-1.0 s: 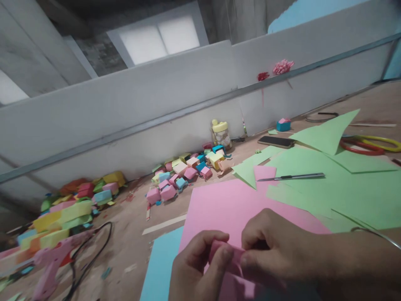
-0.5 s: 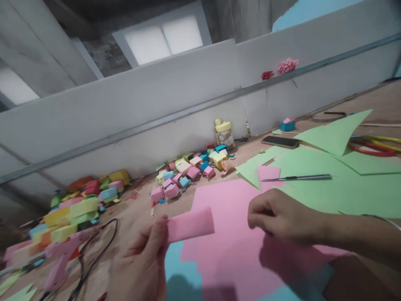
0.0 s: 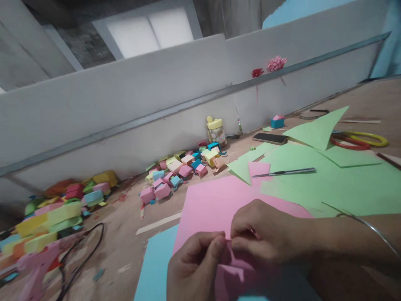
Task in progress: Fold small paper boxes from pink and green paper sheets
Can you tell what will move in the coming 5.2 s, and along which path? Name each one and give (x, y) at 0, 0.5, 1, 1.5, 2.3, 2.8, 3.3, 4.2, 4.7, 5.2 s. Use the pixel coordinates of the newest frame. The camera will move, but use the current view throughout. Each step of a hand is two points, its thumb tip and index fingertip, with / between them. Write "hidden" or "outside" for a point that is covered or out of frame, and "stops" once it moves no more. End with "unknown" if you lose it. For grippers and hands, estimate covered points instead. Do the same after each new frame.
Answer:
small folded pink paper: (229, 258) (226, 234) (232, 245) (232, 242) (233, 252) (234, 245) (234, 244) (243, 251) (243, 253) (245, 261)
left hand: (220, 238)/(219, 242) (215, 247)/(214, 252) (230, 257)/(231, 257) (221, 251)/(227, 262) (222, 263)/(236, 274) (206, 289)/(228, 267) (211, 287)/(227, 262) (239, 266)/(244, 274) (230, 264)/(241, 254) (226, 264)/(231, 264)
right hand: (238, 246)/(241, 255) (242, 203)/(247, 215) (242, 223)/(245, 233) (244, 225)/(245, 233) (246, 244)/(251, 251) (256, 234)/(265, 240) (261, 226)/(262, 244) (254, 232)/(259, 240) (251, 256)/(250, 250) (250, 247)/(256, 243)

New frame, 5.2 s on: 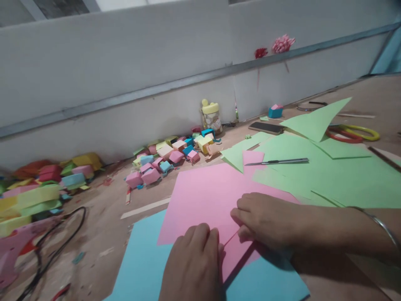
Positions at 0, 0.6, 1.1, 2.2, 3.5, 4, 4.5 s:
small folded pink paper: (231, 245) (232, 240) (226, 237) (226, 232) (219, 252) (221, 240) (223, 239)
left hand: (213, 248)/(217, 248) (208, 238)/(208, 251) (199, 243)/(211, 224) (232, 241)/(242, 239) unknown
right hand: (237, 233)/(244, 228) (256, 219)/(233, 213) (241, 214)/(253, 220) (237, 220)/(247, 217) (233, 236)/(244, 222) (247, 238)/(245, 242) (241, 231)/(243, 236)

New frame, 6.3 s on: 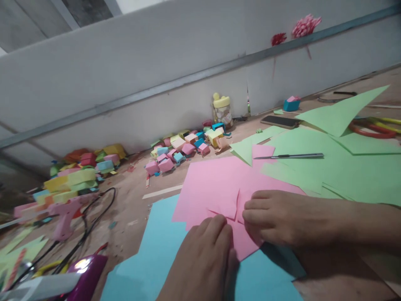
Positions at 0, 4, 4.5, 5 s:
right hand: (257, 235)/(258, 236) (253, 209)/(261, 215) (253, 208)/(257, 215) (244, 204)/(241, 205)

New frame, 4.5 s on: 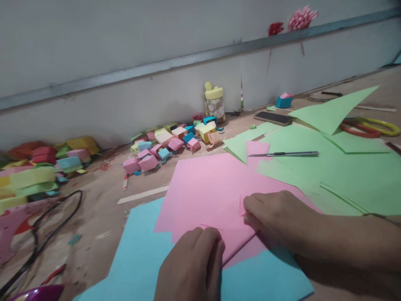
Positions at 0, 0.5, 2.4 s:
small folded pink paper: (231, 226) (227, 225) (239, 232)
right hand: (249, 212)/(254, 219) (240, 207)/(236, 208) (256, 220)/(250, 225)

